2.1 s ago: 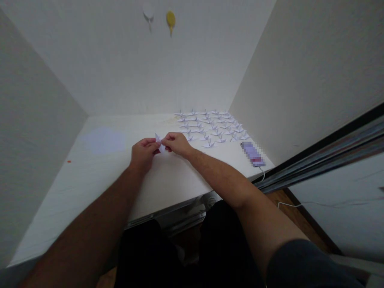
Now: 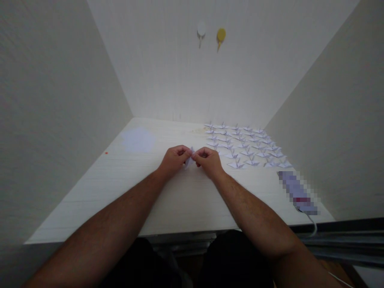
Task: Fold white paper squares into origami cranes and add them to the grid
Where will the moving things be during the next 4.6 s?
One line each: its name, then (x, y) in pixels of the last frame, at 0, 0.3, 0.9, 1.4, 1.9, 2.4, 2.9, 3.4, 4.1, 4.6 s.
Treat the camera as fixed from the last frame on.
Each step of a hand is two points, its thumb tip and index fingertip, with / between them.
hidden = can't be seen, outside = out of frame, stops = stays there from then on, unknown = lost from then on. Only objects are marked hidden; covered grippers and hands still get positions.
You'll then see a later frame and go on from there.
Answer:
white folded origami paper: (190, 158) (191, 158) (192, 167) (193, 166) (195, 158) (193, 157) (194, 156) (195, 155) (194, 154) (191, 152)
left hand: (194, 152)/(191, 156) (194, 153)/(191, 158) (192, 155)/(190, 155) (190, 155)/(189, 157) (197, 158)/(193, 158) (195, 155)/(194, 154) (196, 156)/(193, 152) (197, 157)/(194, 152) (194, 155)/(195, 149) (195, 153)/(193, 152)
right hand: (192, 154)/(196, 157) (194, 152)/(196, 155) (191, 156)/(194, 158) (191, 157)/(195, 159) (195, 151)/(197, 155) (196, 150)/(197, 153) (197, 149)/(198, 153) stops

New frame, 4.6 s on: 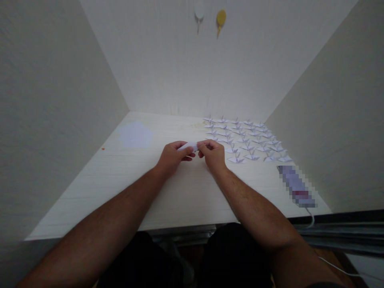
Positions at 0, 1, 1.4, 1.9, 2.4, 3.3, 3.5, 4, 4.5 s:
left hand: (194, 148)/(192, 147) (189, 148)/(188, 152) (186, 145)/(186, 148) (183, 147)/(182, 152) (187, 147)/(188, 143) (193, 150)/(191, 149) (192, 150)/(189, 149) (190, 146)/(184, 142) (191, 151)/(191, 145)
right hand: (198, 143)/(198, 146) (197, 145)/(200, 150) (200, 143)/(201, 147) (200, 144)/(201, 149) (195, 150)/(195, 145) (194, 149)/(195, 152) (196, 147)/(195, 147) (193, 149)/(196, 143) (196, 150)/(196, 144)

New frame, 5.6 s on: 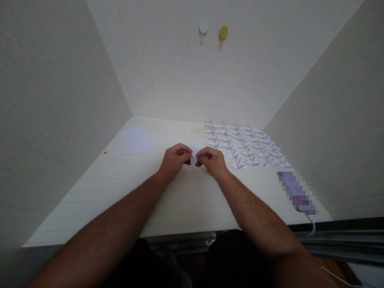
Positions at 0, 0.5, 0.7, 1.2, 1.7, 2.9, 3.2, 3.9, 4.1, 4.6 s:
white folded origami paper: (194, 155) (195, 150) (196, 150) (196, 151) (194, 152) (196, 150) (197, 153) (194, 149) (194, 150) (191, 146)
right hand: (197, 157)/(197, 156) (197, 152)/(199, 153) (196, 154)/(198, 155) (196, 155)/(198, 156) (195, 156)/(198, 159) (195, 156)/(199, 152) (200, 150)/(203, 152) (200, 153)/(197, 149) (196, 155)/(195, 149) (205, 150)/(209, 147)

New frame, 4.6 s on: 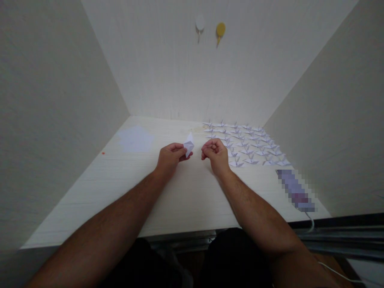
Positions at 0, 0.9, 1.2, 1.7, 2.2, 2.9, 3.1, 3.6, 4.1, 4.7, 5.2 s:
left hand: (190, 149)/(185, 147) (193, 151)/(189, 150) (193, 152)/(188, 150) (196, 152)/(193, 146) (199, 158)/(196, 146) (199, 158)/(196, 146) (197, 157)/(195, 145) (193, 154)/(191, 144) stops
right hand: (203, 149)/(207, 146) (198, 152)/(194, 148) (197, 152)/(198, 154) (198, 154)/(194, 150) (195, 155)/(191, 152) (193, 157)/(192, 150) (193, 157)/(194, 151) (195, 155)/(193, 154) (197, 153)/(196, 156) (192, 159)/(196, 157) (193, 157)/(196, 156)

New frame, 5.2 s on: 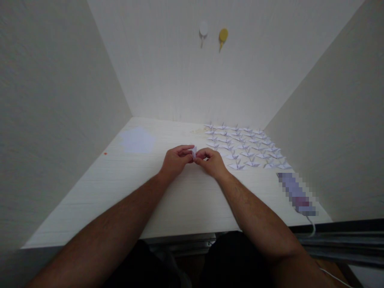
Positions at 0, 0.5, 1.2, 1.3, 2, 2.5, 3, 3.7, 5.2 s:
right hand: (195, 159)/(197, 158) (196, 159)/(198, 159) (202, 154)/(203, 156) (202, 153)/(203, 155) (200, 155)/(200, 158) (201, 155)/(200, 157) (201, 155)/(197, 155) (203, 154)/(199, 154) (204, 149)/(203, 147)

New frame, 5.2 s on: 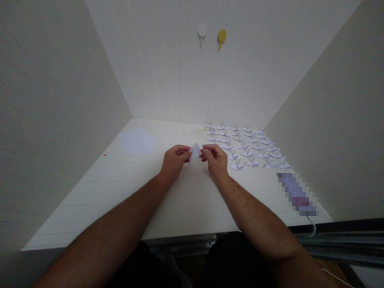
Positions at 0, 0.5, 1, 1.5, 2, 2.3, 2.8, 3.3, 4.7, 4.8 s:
white folded origami paper: (195, 153) (193, 151) (193, 154) (194, 156) (193, 156) (192, 158) stops
right hand: (204, 150)/(203, 148) (198, 154)/(199, 151) (197, 153)/(200, 151) (194, 157)/(198, 152) (195, 155)/(198, 154) (193, 157)/(197, 155) (193, 157)/(197, 157) stops

